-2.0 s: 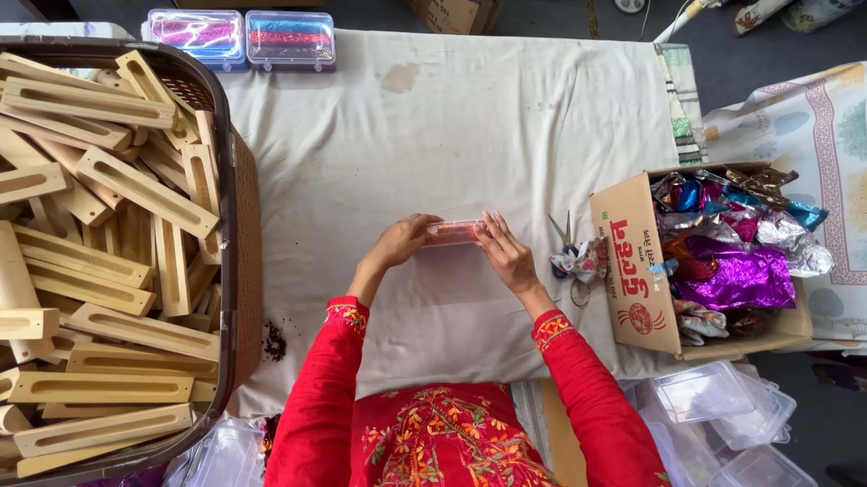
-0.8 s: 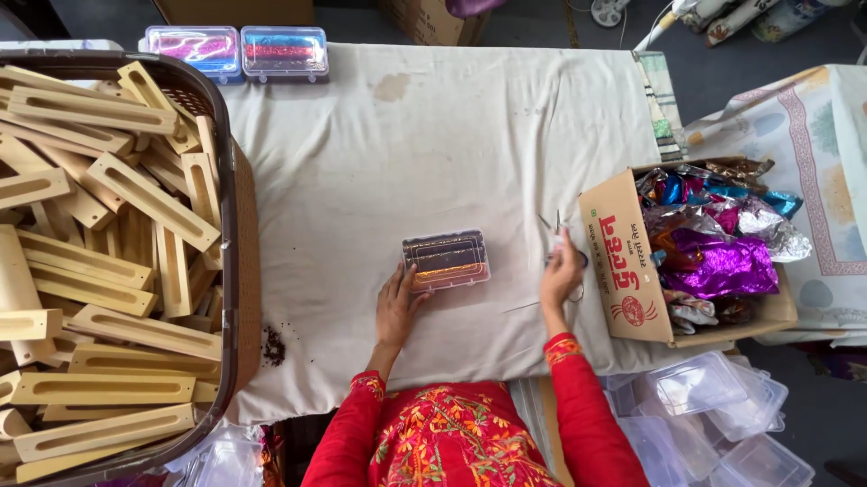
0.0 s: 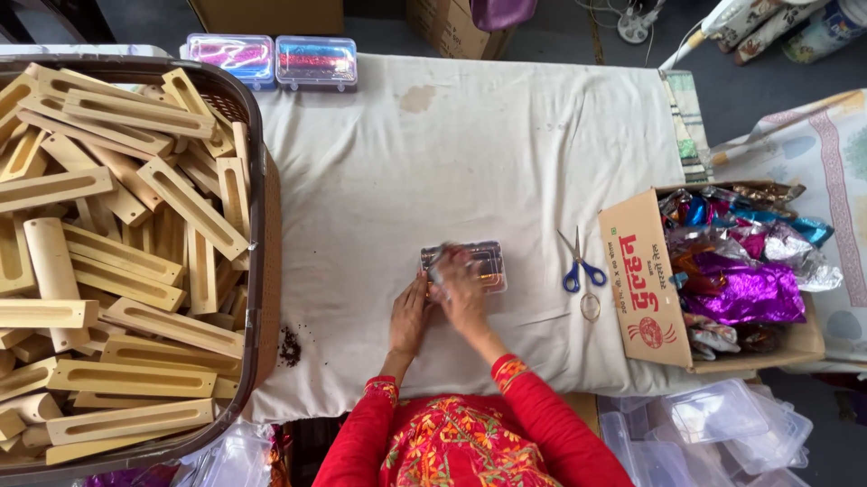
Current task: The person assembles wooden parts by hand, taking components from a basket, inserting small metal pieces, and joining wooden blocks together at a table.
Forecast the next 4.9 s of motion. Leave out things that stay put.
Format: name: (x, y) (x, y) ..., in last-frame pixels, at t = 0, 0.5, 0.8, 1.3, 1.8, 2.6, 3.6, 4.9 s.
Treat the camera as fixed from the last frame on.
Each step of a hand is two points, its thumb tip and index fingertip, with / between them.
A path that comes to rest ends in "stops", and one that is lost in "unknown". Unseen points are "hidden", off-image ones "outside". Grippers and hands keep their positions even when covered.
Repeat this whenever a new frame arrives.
small crumpled patterned cloth: (450, 262) (478, 251) (446, 280) (439, 270) (459, 262) (455, 269) (486, 248) (468, 247)
right hand: (433, 287)/(440, 260) (464, 272)/(463, 248) (439, 307)/(439, 281) (426, 294)/(429, 262) (434, 290)/(447, 256) (440, 296)/(446, 267) (477, 263)/(481, 237) (462, 262)/(461, 236)

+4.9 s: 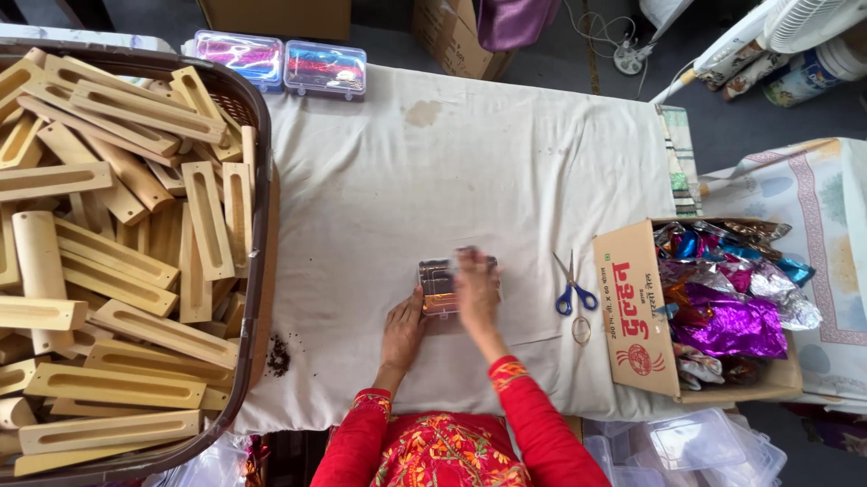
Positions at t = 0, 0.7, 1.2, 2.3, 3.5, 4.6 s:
clear plastic box with brown and orange contents: (458, 285) (463, 283) (458, 283) (460, 284) (466, 282) (428, 165)
small crumpled patterned cloth: (470, 262) (439, 274) (483, 265) (478, 280) (522, 298) (517, 304)
left hand: (429, 318)/(417, 286) (429, 316)/(419, 287) (425, 316)/(416, 283) (428, 316)/(416, 286) (442, 312)/(435, 290) (437, 202)/(446, 180)
right hand: (460, 276)/(461, 250) (433, 291)/(438, 262) (468, 274)/(480, 250) (469, 296)/(471, 271) (514, 316)/(519, 293) (511, 318)/(515, 298)

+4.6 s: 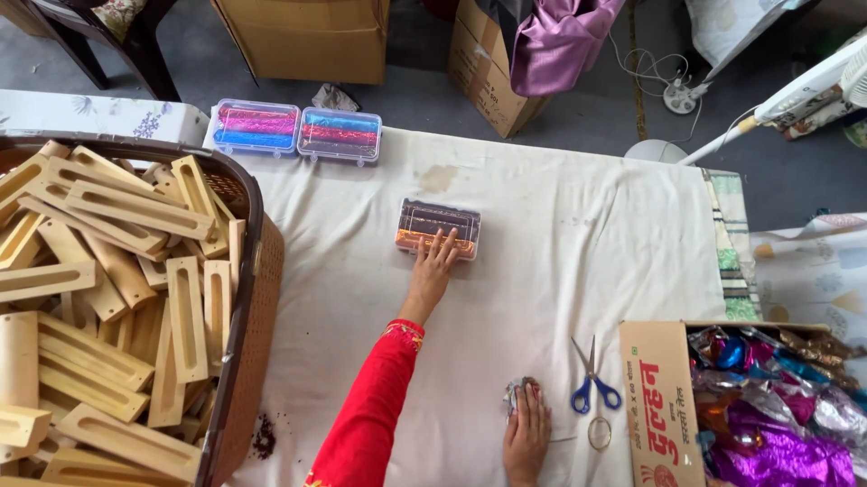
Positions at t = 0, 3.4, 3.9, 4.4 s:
clear plastic box with brown and orange contents: (438, 230) (433, 156) stops
small crumpled patterned cloth: (523, 396) hidden hidden (550, 373)
left hand: (446, 269)/(456, 246) (220, 372)/(152, 341) (170, 396)/(134, 375) (138, 245)/(133, 234)

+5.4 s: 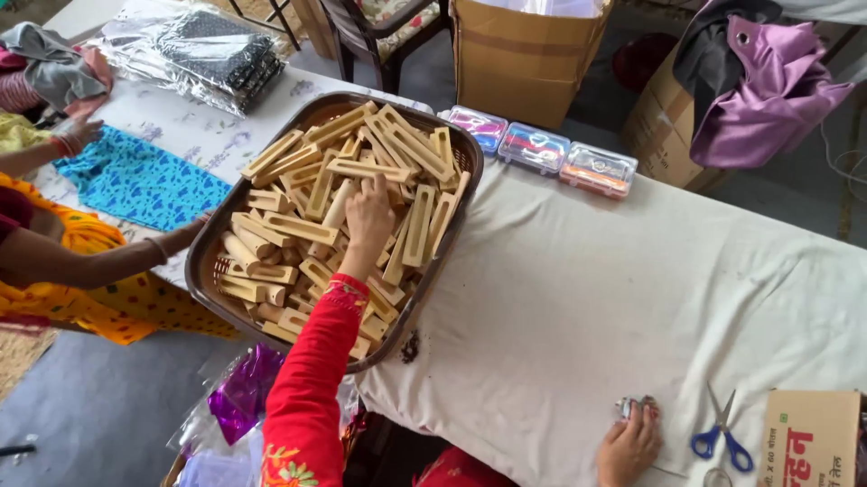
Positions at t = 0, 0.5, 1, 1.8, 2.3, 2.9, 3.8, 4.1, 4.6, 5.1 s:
small crumpled patterned cloth: (637, 409) (640, 401) (641, 405) (614, 385) (608, 373) (605, 378) (599, 391) (597, 400) (611, 389) (629, 365)
wooden block with end holes: hidden (520, 266) (559, 306) stops
slotted wooden block with end holes: hidden hidden hidden hidden hidden (368, 218) (562, 320) (557, 317) (587, 360) (590, 369)
left hand: (377, 206)/(374, 168) (509, 275)/(514, 272) (552, 329)/(534, 296) (382, 286)/(364, 281) (368, 232)/(367, 226) (378, 249)/(396, 209) (535, 342)/(530, 326) (537, 341)/(529, 324) (551, 364)/(555, 354) (557, 365)/(563, 363)
right hand: (626, 416)/(636, 398) (628, 412)/(640, 394) (630, 419)/(639, 398) (615, 401)/(614, 376) (603, 386)/(604, 363) (600, 396)/(606, 373) (584, 408)/(596, 389) (589, 420)/(596, 399) (609, 407)/(607, 383) (629, 382)/(626, 352)

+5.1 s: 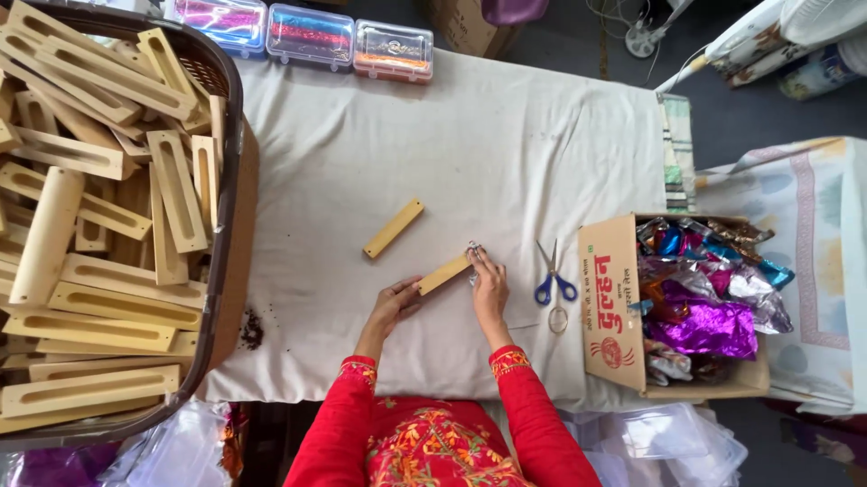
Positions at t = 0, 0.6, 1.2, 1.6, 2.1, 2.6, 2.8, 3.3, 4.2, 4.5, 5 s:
small crumpled patterned cloth: (475, 258) (465, 261) (461, 267) (470, 259) (464, 261) (464, 256) (454, 265) (458, 268) (473, 267) (476, 276) (423, 271)
right hand: (479, 273)/(470, 248) (469, 280)/(458, 251) (464, 285)/(451, 261) (476, 275)/(468, 251) (468, 283)/(455, 252) (467, 275)/(461, 248) (455, 284)/(448, 260) (462, 290)/(452, 268) (474, 278)/(465, 255) (477, 285)/(476, 268) (433, 290)/(424, 268)

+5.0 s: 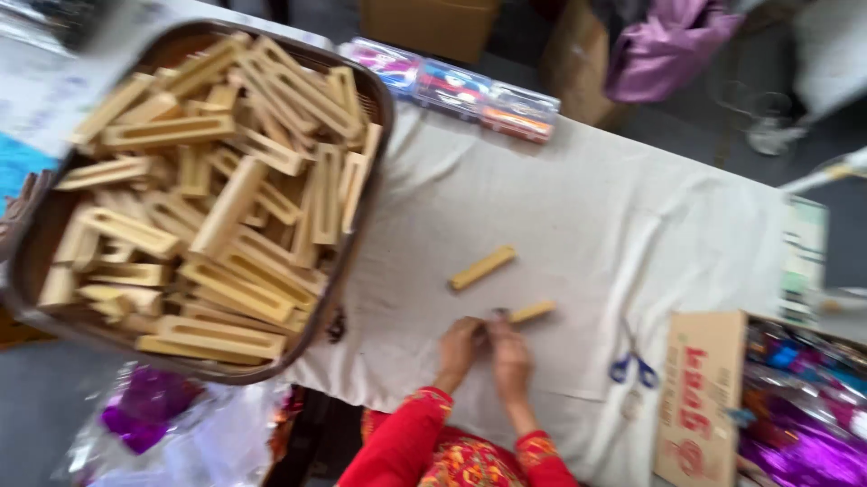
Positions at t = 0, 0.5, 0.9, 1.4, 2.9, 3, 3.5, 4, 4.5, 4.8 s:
small crumpled patterned cloth: (497, 321) (487, 329) (545, 329) (524, 346) (526, 315) (524, 315) (533, 314) (535, 309) (536, 310) (489, 332)
slotted wooden block with end holes: (523, 315) (515, 316) (509, 316) (518, 323) (505, 323) (505, 325) (509, 323) (505, 331) (506, 323) (513, 323)
right hand: (503, 341)/(499, 318) (494, 357)/(485, 326) (540, 343)/(546, 324) (527, 361)/(525, 340) (536, 329)/(532, 307) (528, 325)/(523, 309) (536, 320)/(530, 305) (532, 321)/(528, 297) (530, 314)/(534, 305) (493, 334)/(498, 325)

